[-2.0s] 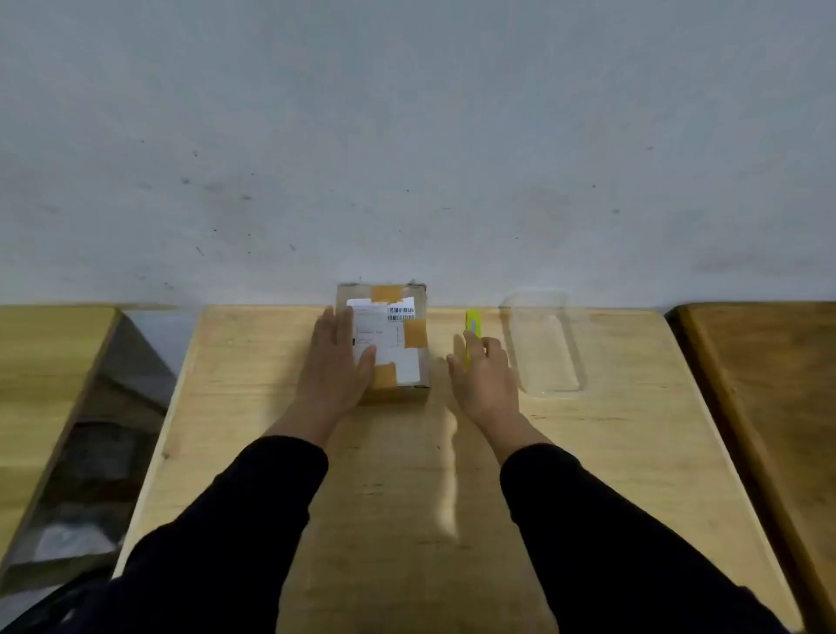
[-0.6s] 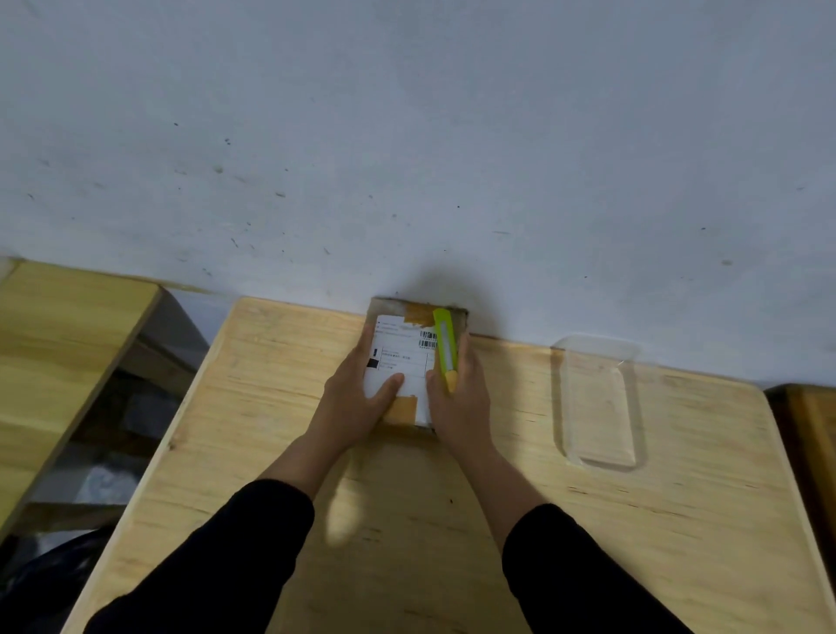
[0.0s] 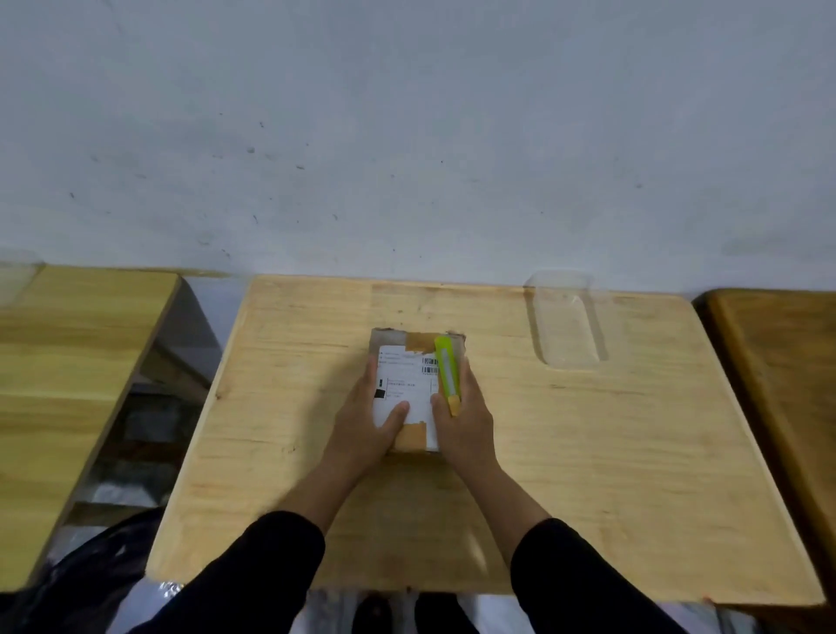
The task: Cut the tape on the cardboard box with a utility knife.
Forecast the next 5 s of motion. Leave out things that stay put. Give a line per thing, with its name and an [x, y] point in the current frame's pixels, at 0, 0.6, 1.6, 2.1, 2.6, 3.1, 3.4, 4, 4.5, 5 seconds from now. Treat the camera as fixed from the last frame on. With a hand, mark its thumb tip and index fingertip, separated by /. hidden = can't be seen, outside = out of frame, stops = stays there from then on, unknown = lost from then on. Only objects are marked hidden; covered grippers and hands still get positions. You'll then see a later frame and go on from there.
small cardboard box with shipping label: [415, 391] [415, 467] [421, 464] stops
yellow-green utility knife: [448, 374] [465, 441] [459, 430] [455, 430] [445, 385] [443, 376] [453, 376] [471, 379] [482, 381] [496, 397]
left hand: [406, 398]/[373, 348] [400, 467]/[375, 411] [399, 433]/[364, 387] stops
right hand: [437, 389]/[463, 349] [462, 461]/[478, 420] [467, 442]/[449, 405] [460, 435]/[442, 405] [461, 382]/[436, 366] [455, 375]/[431, 363] [464, 371]/[435, 362] [482, 373]/[452, 364] [494, 376]/[467, 366] [509, 406]/[486, 377]

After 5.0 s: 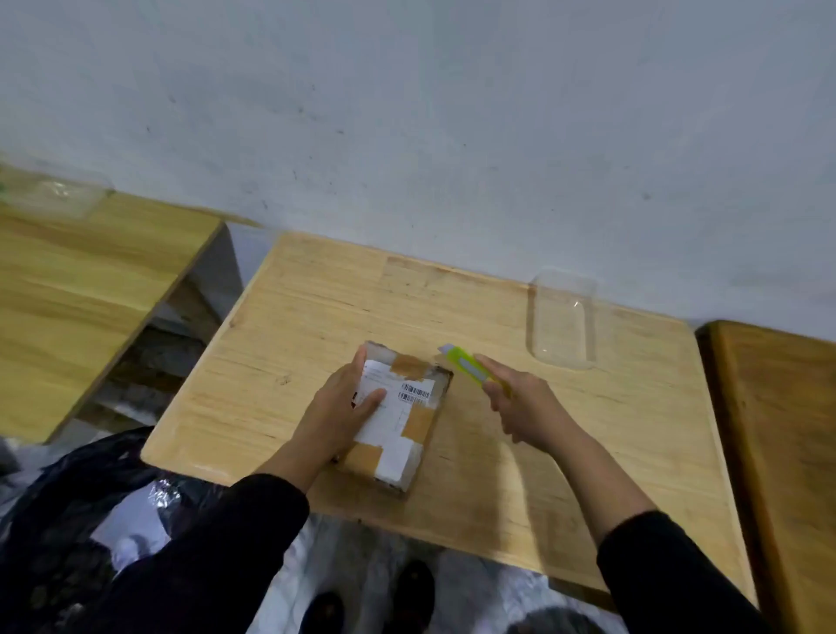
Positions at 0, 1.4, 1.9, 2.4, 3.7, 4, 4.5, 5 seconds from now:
yellow-green utility knife: [474, 369] [445, 506] [363, 485] [391, 488] [411, 471] [419, 482] [472, 409] [497, 322]
left hand: [382, 386]/[359, 339] [372, 406]/[357, 357] [357, 404]/[354, 358] [358, 405]/[354, 358] [360, 405]/[353, 359] [360, 405]/[354, 360] [365, 404]/[357, 357] [367, 403]/[365, 359]
right hand: [484, 378]/[469, 350] [461, 519]/[456, 475] [393, 484]/[362, 450] [421, 480]/[387, 456] [420, 493]/[428, 450] [410, 511]/[442, 460] [459, 443]/[483, 418] [485, 347]/[492, 331]

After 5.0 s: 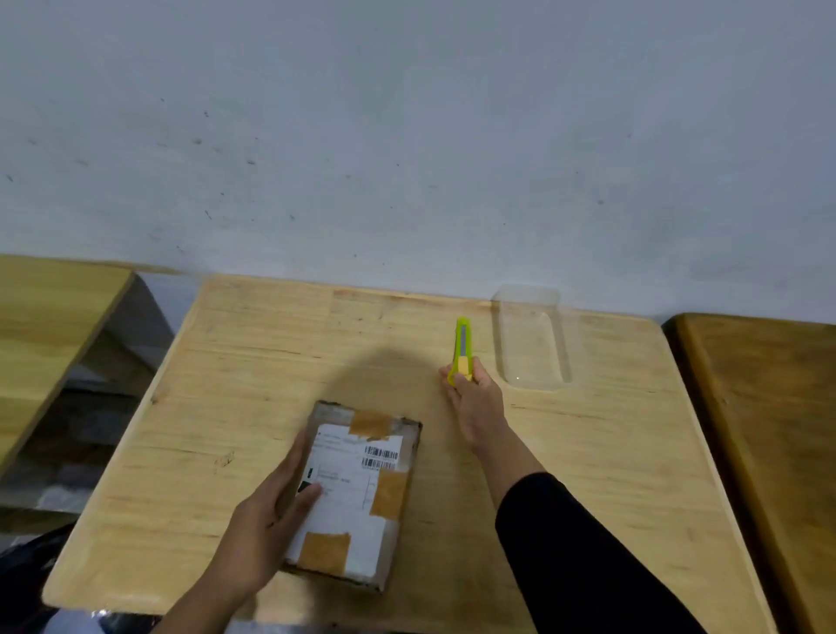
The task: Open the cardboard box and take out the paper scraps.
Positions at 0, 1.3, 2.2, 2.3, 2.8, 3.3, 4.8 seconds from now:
small cardboard box with shipping label: [350, 494] [351, 462] [358, 472] [359, 471] [356, 470] [354, 475] [365, 464]
yellow-green utility knife: [462, 352] [455, 325] stops
left hand: [323, 481]/[315, 427] [275, 482]/[259, 429] [331, 531]/[289, 427] [330, 532]/[290, 428] [326, 523]/[289, 430] [328, 527]/[289, 431] [337, 512]/[293, 432]
right hand: [454, 381]/[459, 359] [411, 474]/[438, 435] [393, 537]/[393, 537] [397, 534]/[397, 541] [397, 525]/[393, 539] [397, 524]/[390, 535] [433, 376]/[457, 331]

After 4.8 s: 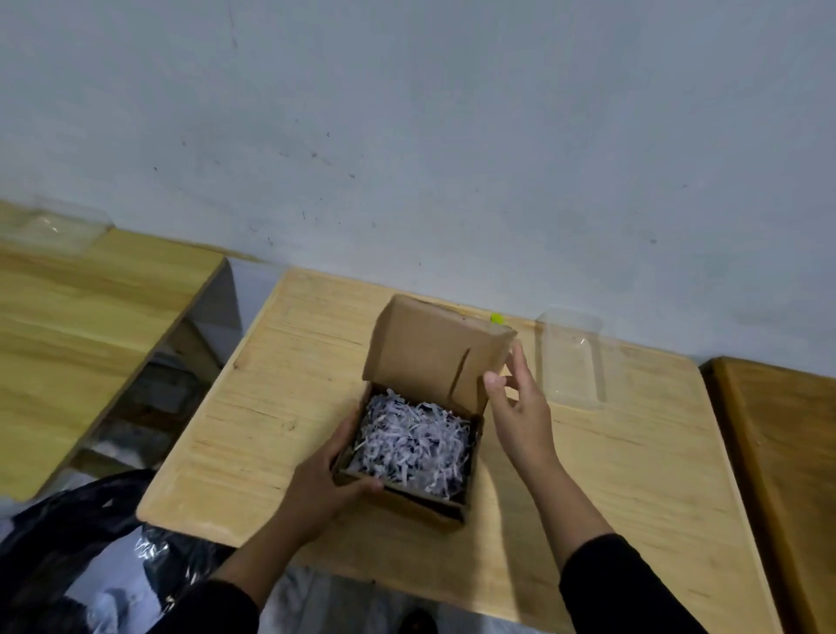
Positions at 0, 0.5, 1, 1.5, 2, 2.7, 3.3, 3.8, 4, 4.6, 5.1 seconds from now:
bunch of white shredded paper with a green item inside: [413, 443] [413, 443] [411, 447] [414, 451] [413, 455] [414, 452] [434, 412] [569, 439] [614, 468] [596, 492] [602, 497]
left hand: [390, 478]/[355, 407] [381, 479]/[358, 403] [399, 471]/[417, 395] [401, 473]/[421, 396] [416, 471]/[421, 405] [401, 470]/[418, 397] [426, 432]/[447, 349] [563, 472]/[582, 378] [610, 496]/[612, 406] [591, 521]/[582, 436] [572, 482]/[567, 427]
right hand: [487, 372]/[511, 338] [447, 420]/[472, 384] [414, 475]/[427, 406] [420, 482]/[427, 401] [425, 469]/[429, 419] [429, 461]/[432, 415] [428, 430]/[450, 363] [554, 474]/[584, 392] [603, 501]/[622, 427] [596, 511]/[612, 435] [624, 479]/[630, 444]

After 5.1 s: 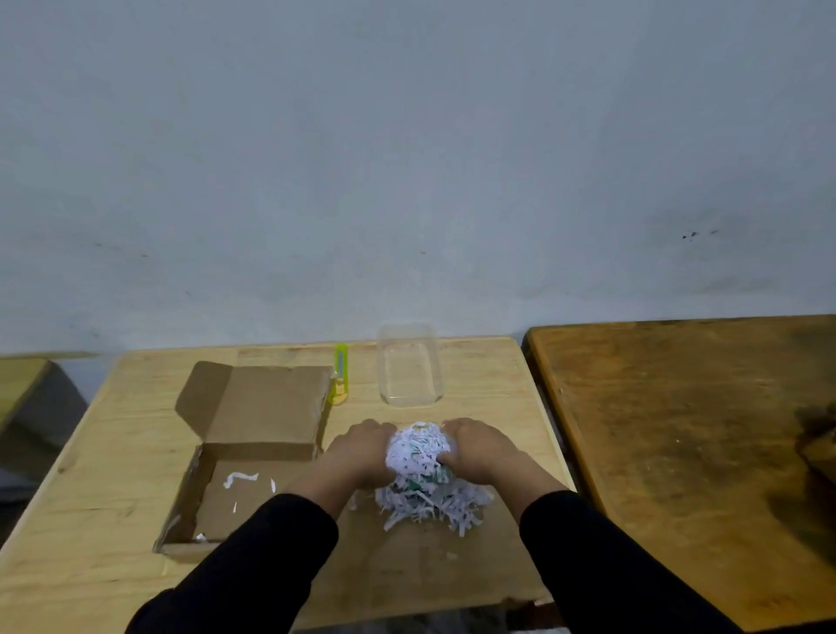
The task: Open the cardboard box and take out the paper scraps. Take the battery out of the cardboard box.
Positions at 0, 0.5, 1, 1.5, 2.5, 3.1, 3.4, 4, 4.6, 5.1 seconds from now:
pinch of small white paper scraps: hidden hidden hidden hidden [237, 506] [235, 506] [240, 500] [221, 497] stops
left hand: [395, 469]/[393, 423] [304, 457]/[293, 421] [220, 530]/[175, 462] [221, 530]/[171, 463] [222, 525]/[174, 461] [218, 527]/[168, 457] [220, 525]/[169, 456] [223, 523]/[169, 458] [223, 528]/[172, 459] [222, 531]/[173, 462]
right hand: [435, 451]/[445, 420] [352, 441]/[361, 405] [273, 517]/[263, 461] [284, 489]/[257, 451] [274, 538]/[238, 480] [225, 515]/[228, 464] [216, 507]/[221, 470] [211, 506]/[221, 461] [213, 516]/[213, 472] [201, 538]/[207, 478]

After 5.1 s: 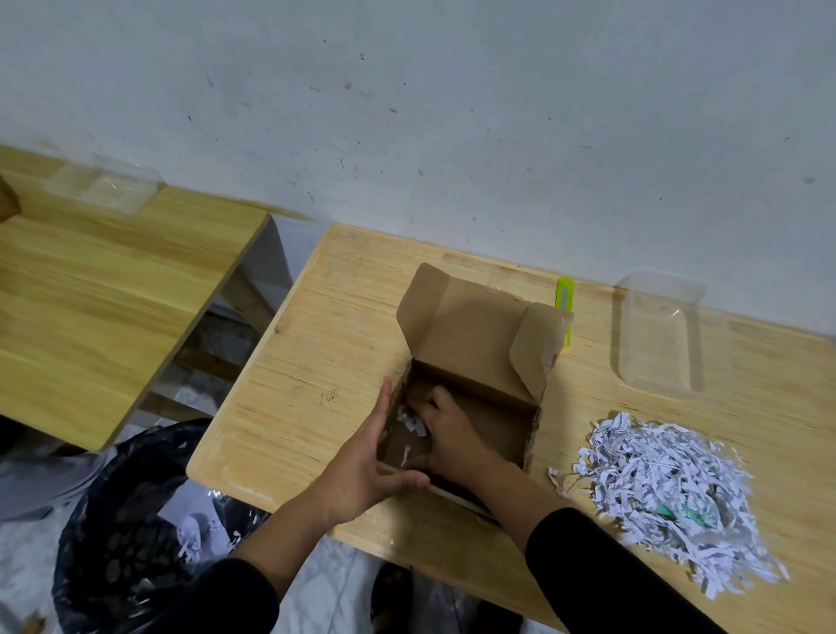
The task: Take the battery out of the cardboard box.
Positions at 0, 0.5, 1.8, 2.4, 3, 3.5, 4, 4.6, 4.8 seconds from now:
pinch of small white paper scraps: [415, 425] [407, 422] [548, 435] [638, 464] hidden hidden hidden hidden hidden
right hand: [398, 460]/[406, 395] [407, 423]/[403, 405] [544, 414]/[542, 411] [644, 468]/[635, 463] [472, 431]/[458, 405] [459, 428]/[448, 413] [442, 409]/[439, 412] [450, 420]/[445, 420] [452, 421]/[442, 423]

